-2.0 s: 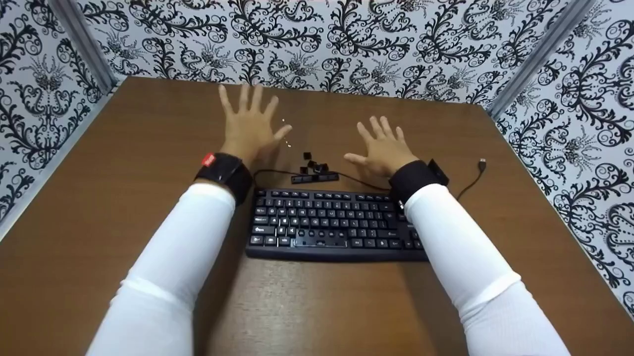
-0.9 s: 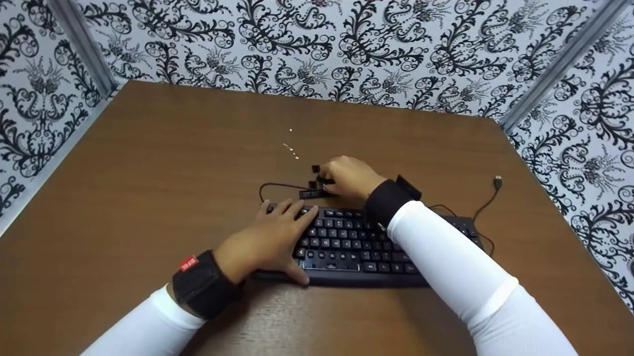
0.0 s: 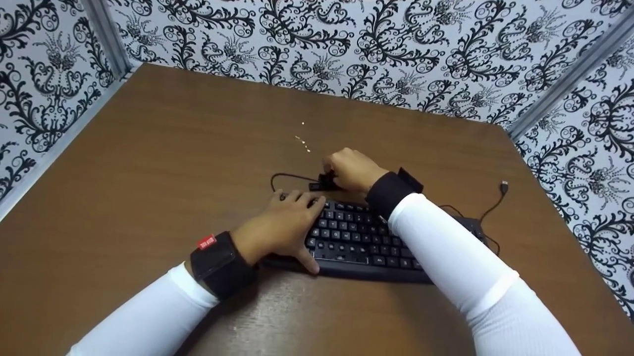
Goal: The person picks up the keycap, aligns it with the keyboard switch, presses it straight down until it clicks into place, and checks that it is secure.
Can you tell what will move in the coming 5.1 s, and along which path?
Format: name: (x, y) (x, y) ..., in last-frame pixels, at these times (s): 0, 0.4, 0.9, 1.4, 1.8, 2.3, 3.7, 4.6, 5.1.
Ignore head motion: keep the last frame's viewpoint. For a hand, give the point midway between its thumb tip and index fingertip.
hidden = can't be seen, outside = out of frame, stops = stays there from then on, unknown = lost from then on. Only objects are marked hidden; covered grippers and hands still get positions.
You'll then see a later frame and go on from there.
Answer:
small black keycap: (330, 176) (334, 175) (354, 199) (355, 209) (357, 217) (358, 221) (320, 243) stops
right hand: (333, 178) (339, 177) (358, 204) (360, 221) (356, 226) (356, 227) (323, 249) stops

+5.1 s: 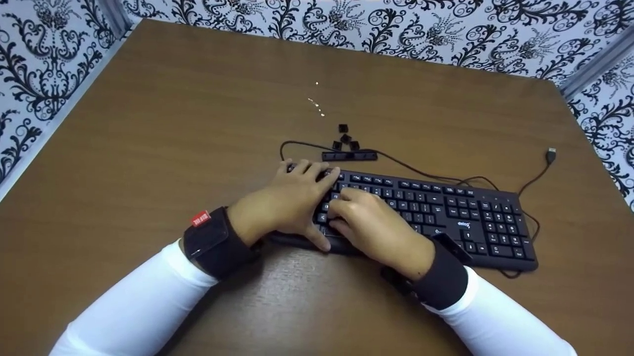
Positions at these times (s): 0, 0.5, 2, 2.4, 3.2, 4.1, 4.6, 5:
small black keycap: (346, 138) (346, 138) (346, 138) (346, 138) (344, 141) (351, 172) (359, 192) (364, 193)
right hand: (332, 226) (336, 226) (366, 151) (359, 146) (346, 145) (351, 176) (359, 197) (362, 199)

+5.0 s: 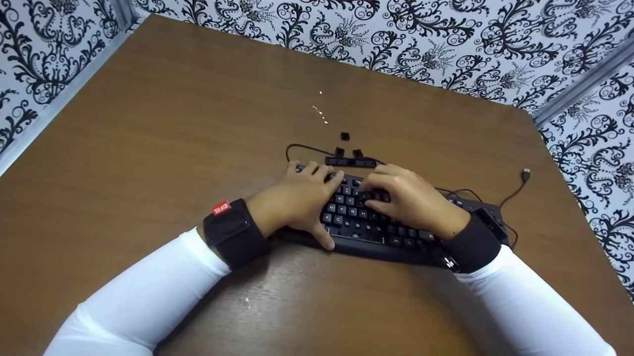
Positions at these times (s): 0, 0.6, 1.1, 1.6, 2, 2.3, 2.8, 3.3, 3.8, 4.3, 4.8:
small black keycap: (368, 197) (367, 195) (363, 211) (364, 222) (362, 223) (361, 223) (362, 220) (362, 220) (359, 223) stops
right hand: (365, 202) (363, 200) (358, 215) (360, 227) stops

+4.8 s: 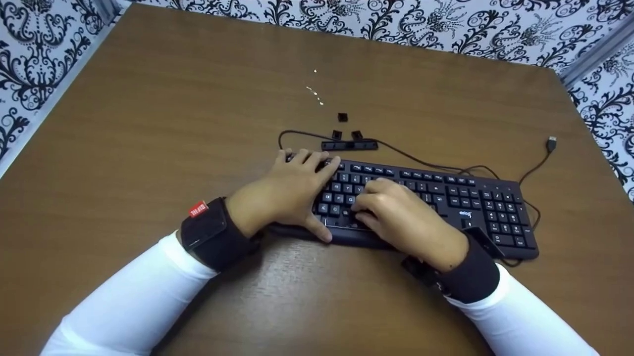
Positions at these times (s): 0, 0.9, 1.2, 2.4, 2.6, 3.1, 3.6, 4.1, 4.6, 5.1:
small black keycap: (343, 117) (343, 117) (343, 117) (341, 121) (342, 123) (345, 126) (350, 153) (362, 176) (364, 174) (367, 183)
right hand: (356, 218) (356, 213) (358, 191) (341, 128) (347, 130) (344, 132) (351, 158) (362, 183) (361, 181) (368, 188)

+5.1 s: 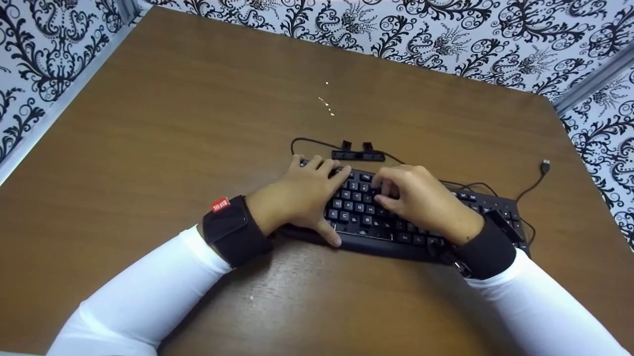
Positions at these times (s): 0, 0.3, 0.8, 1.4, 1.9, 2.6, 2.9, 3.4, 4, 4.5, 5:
small black keycap: (376, 192) (373, 189) (373, 192) (373, 196) (359, 220) stops
right hand: (376, 196) (372, 195) (370, 198) (369, 201) (355, 226) stops

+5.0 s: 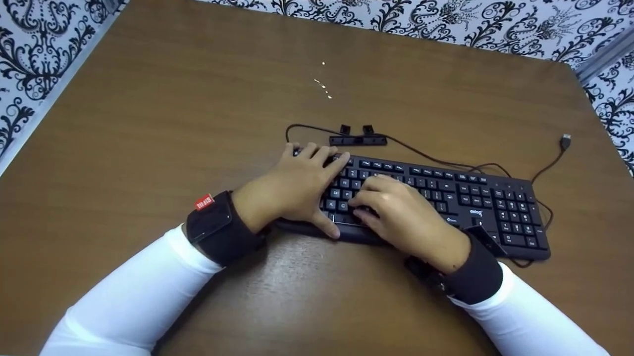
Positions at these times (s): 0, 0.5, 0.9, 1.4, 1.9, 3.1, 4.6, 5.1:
small black keycap: (345, 130) (345, 130) (345, 130) (345, 130) (345, 130) (351, 125) (375, 190) (376, 189)
right hand: (354, 213) (354, 212) (353, 214) (359, 198) (366, 127) (352, 130) (376, 194) (377, 193)

